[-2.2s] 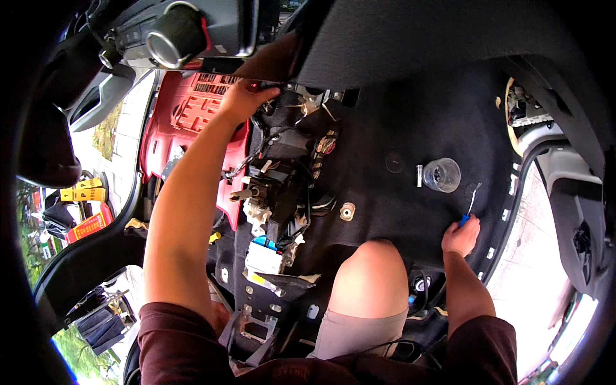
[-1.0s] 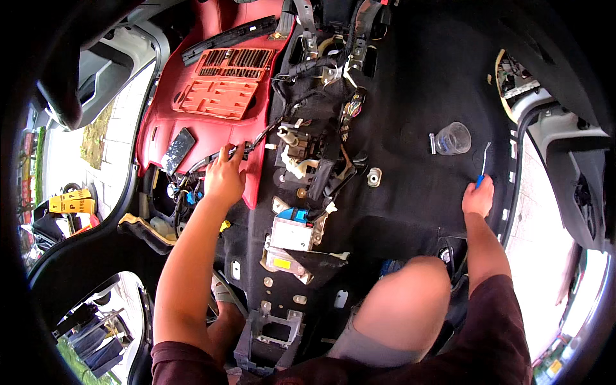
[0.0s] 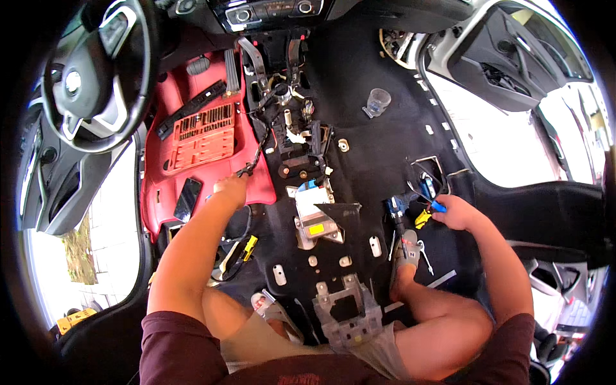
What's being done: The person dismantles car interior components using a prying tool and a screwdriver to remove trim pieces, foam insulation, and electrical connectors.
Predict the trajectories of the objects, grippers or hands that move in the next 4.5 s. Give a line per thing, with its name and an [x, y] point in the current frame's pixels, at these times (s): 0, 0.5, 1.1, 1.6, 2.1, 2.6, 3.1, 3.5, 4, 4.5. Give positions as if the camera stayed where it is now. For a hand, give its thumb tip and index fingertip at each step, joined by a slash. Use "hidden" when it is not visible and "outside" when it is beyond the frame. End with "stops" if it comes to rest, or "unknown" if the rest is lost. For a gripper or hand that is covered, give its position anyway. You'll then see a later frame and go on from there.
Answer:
blue-handled trim pry tool: [430, 200] [419, 278] [404, 250] [398, 257] [403, 249] stops
black wiring harness with connectors: [245, 171] [242, 171] [292, 204] [261, 194] stops
left hand: [236, 194]/[241, 178] [219, 206]/[221, 199] [322, 239]/[331, 231] [318, 218]/[325, 210] [309, 234]/[313, 227] [305, 238]/[308, 228] stops
right hand: [434, 215]/[435, 206] [427, 299]/[429, 271] [416, 271]/[415, 250] [412, 274]/[407, 251] [419, 264]/[411, 243] [417, 261]/[411, 241] stops

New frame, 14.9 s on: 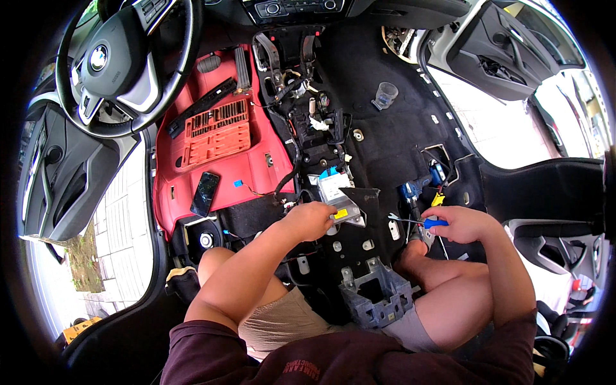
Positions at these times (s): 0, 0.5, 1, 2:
blue-handled trim pry tool: [420, 222] [420, 222] [418, 221] [406, 216]
left hand: [330, 223]/[332, 214] [330, 223]/[333, 214] [327, 224]/[330, 214] [366, 241]/[379, 211]

